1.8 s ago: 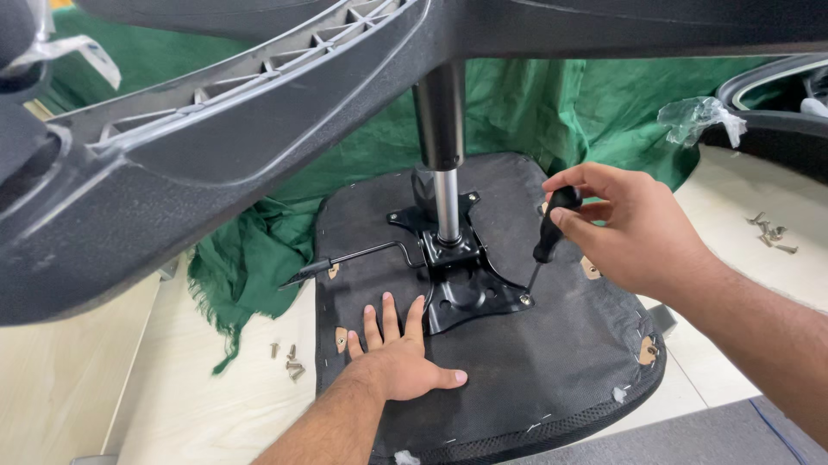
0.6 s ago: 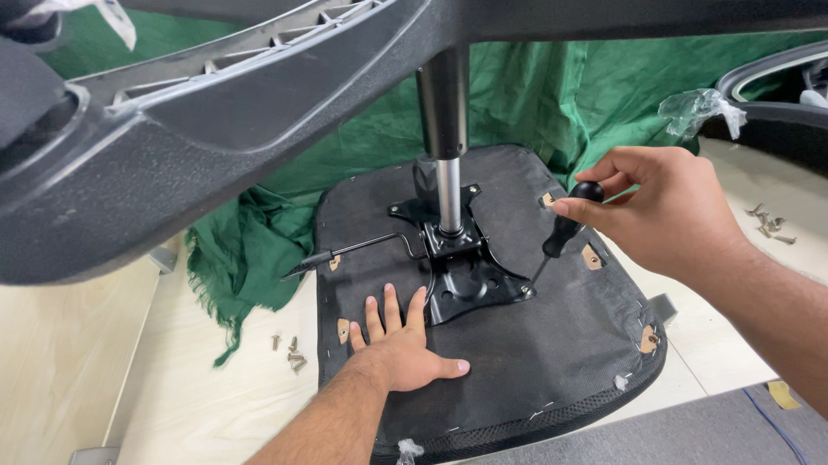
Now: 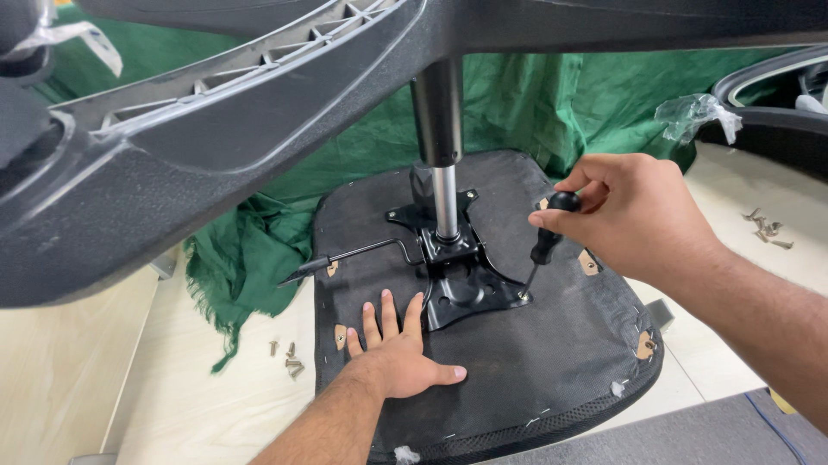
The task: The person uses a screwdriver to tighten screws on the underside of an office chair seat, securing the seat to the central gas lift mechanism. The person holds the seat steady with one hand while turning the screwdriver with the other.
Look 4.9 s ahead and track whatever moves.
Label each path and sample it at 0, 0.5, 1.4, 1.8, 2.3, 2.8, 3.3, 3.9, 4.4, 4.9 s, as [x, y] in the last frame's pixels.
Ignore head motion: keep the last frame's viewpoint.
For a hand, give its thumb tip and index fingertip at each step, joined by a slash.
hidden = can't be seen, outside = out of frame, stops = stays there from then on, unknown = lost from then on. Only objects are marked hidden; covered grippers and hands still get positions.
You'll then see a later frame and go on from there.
black-handled screwdriver: [545, 244] [539, 240] [541, 247] [550, 243] [544, 242] [542, 238] [532, 239] [531, 238] [519, 241] [514, 241]
right hand: [540, 223]/[573, 213] [535, 226]/[540, 196] [538, 231]/[535, 215] [573, 224]/[546, 203] [539, 217]/[536, 202] [552, 213]/[540, 188] [527, 217]/[525, 193] [533, 211]/[527, 192] [510, 221]/[514, 203] [510, 214]/[501, 198]

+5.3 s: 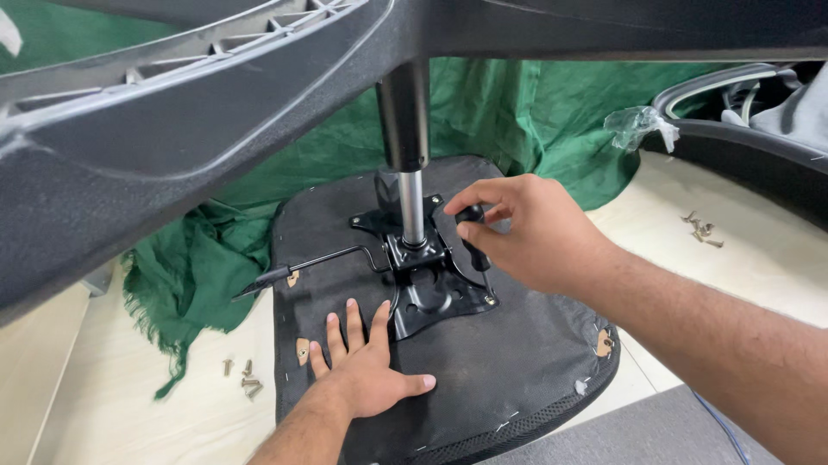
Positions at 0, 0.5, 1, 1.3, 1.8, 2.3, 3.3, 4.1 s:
black-handled screwdriver: [477, 253] [480, 255] [488, 247] [485, 252] [487, 251] [499, 253] [506, 245] [483, 254]
right hand: [462, 235]/[449, 215] [465, 232]/[452, 219] [478, 223]/[481, 215] [483, 233]/[484, 202] [494, 228]/[483, 200] [494, 228]/[495, 211] [495, 236]/[510, 206] [475, 247]/[484, 219]

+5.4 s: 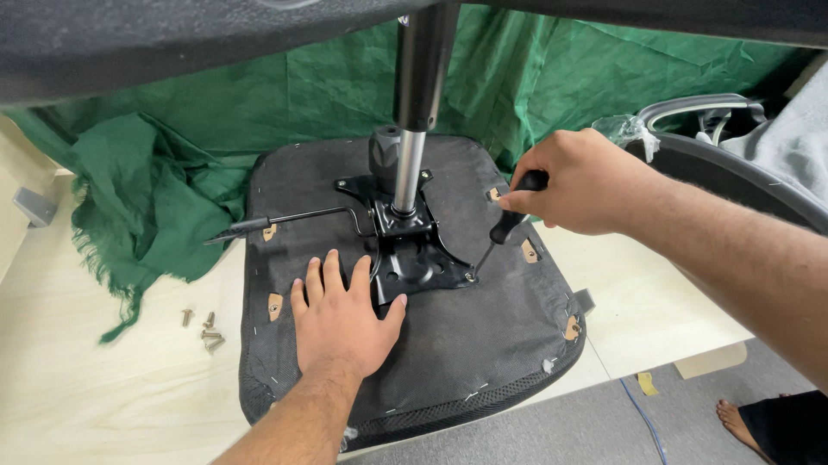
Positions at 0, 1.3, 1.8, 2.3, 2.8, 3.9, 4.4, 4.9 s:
right hand: [503, 206]/[526, 200] [482, 203]/[517, 195] [508, 225]/[514, 207] [503, 219]/[517, 209] [500, 211]/[509, 198] [502, 221]/[518, 214] [515, 232]/[508, 213] [505, 210]/[509, 201]

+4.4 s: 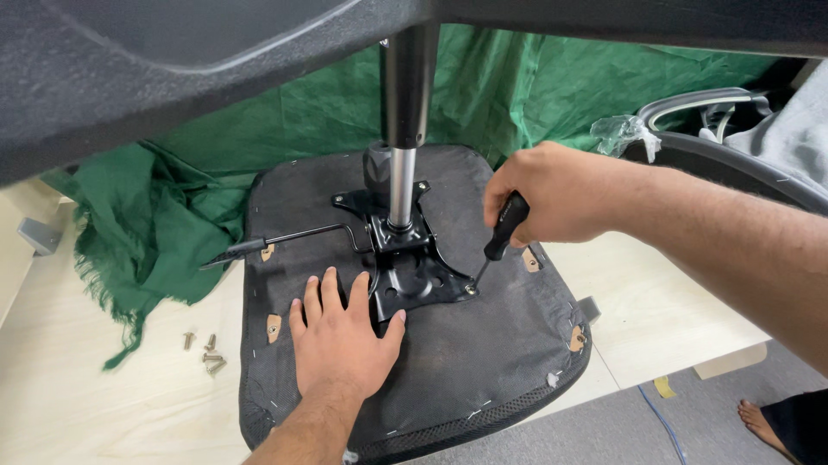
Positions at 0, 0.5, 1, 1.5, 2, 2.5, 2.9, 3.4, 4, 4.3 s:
right hand: [512, 249]/[505, 229] [501, 226]/[506, 216] [520, 235]/[489, 211] [487, 236]/[502, 225] [519, 237]/[511, 225] [501, 236]/[502, 222] [499, 225]/[526, 222] [503, 247]/[498, 224] [500, 243]/[499, 222] [510, 247]/[501, 226]

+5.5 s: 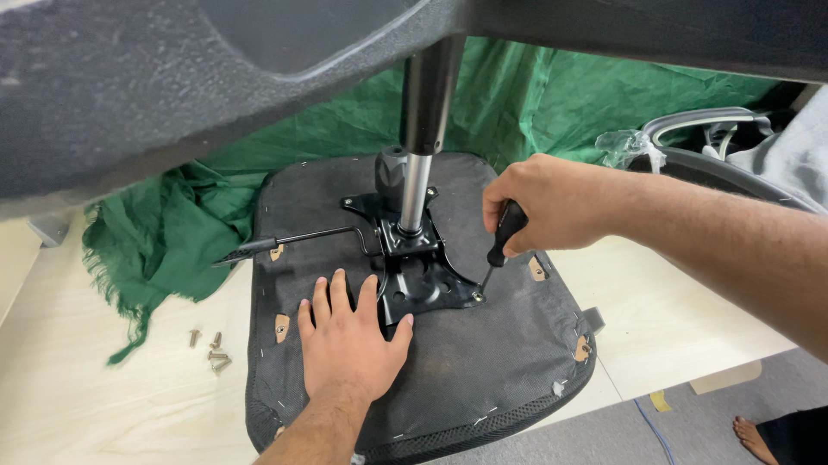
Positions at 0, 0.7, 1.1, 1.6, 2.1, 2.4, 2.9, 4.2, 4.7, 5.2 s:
right hand: [508, 255]/[506, 236] [500, 235]/[520, 227] [512, 254]/[502, 233] [494, 242]/[514, 235] [505, 259]/[504, 236] [512, 248]/[507, 227] [518, 248]/[509, 227] [524, 252]/[513, 238] [517, 241]/[518, 243] [514, 248]/[503, 241]

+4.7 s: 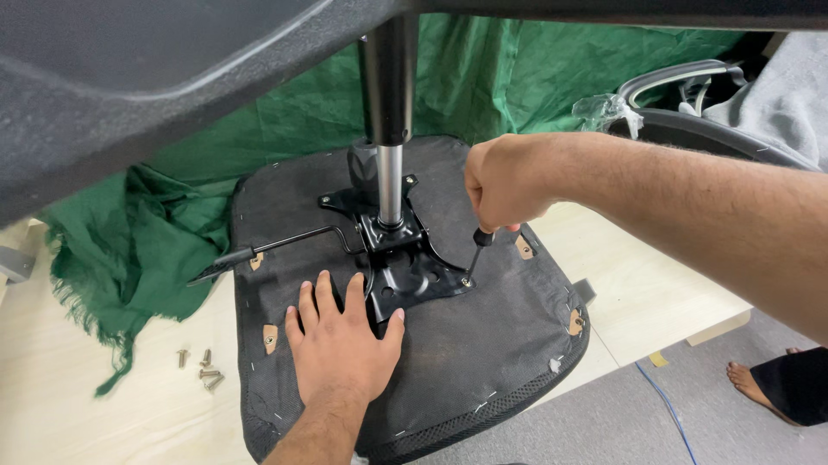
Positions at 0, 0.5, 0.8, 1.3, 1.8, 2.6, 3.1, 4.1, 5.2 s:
right hand: [496, 225]/[498, 227] [493, 232]/[482, 226] [491, 233]/[494, 221] [507, 233]/[496, 222] [480, 235]/[483, 221] [480, 231]/[485, 214] [466, 230]/[474, 216] [481, 219]/[502, 216] [485, 219]/[501, 211]

